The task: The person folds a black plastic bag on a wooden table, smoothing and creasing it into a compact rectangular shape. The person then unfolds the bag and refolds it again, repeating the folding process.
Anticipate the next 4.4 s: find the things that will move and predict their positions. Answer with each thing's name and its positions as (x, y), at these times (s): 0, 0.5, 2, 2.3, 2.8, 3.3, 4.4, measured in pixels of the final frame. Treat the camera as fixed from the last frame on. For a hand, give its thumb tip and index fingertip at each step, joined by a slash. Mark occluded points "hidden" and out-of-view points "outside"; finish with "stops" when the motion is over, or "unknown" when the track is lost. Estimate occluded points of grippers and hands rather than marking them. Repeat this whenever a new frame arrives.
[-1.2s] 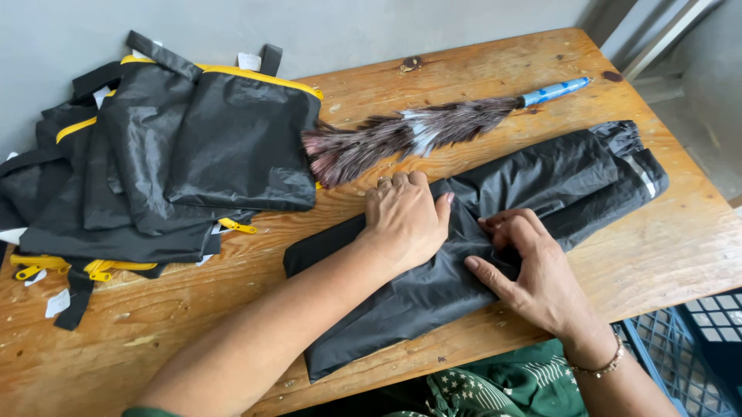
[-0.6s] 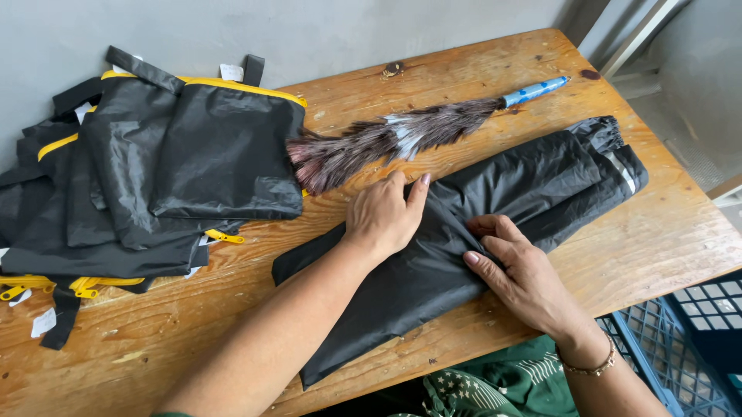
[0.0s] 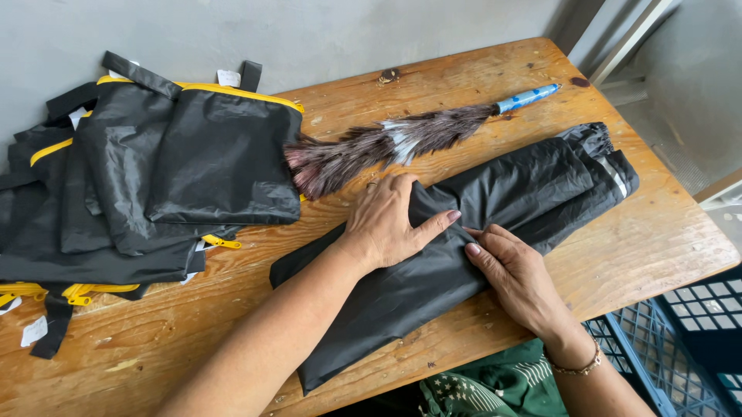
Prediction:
black plastic bag with reflective stripe: (452, 241) (453, 239) (467, 242) (465, 243) (465, 245) (443, 237) (443, 236)
left hand: (457, 213)/(416, 179) (455, 194)/(413, 194) (460, 225)/(420, 193) (464, 232)/(425, 197) (466, 235)/(426, 197) (446, 232)/(416, 181) (447, 213)/(435, 174)
right hand: (468, 245)/(475, 269) (501, 224)/(466, 236) (448, 206)/(443, 214) (432, 194)/(430, 209) (468, 218)/(457, 202) (440, 241)/(433, 233) (487, 245)/(487, 228)

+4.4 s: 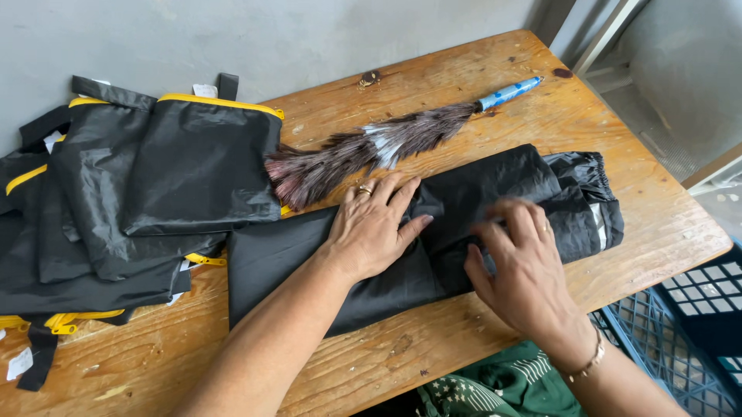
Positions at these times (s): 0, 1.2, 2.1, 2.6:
black plastic bag with reflective stripe: (427, 241) (444, 247) stops
left hand: (428, 217)/(416, 178) (447, 263)/(458, 227) (442, 239)/(431, 199) (442, 240)/(435, 197)
right hand: (470, 247)/(469, 230) (495, 251)/(512, 259) (454, 252)/(432, 194) (482, 230)/(516, 190)

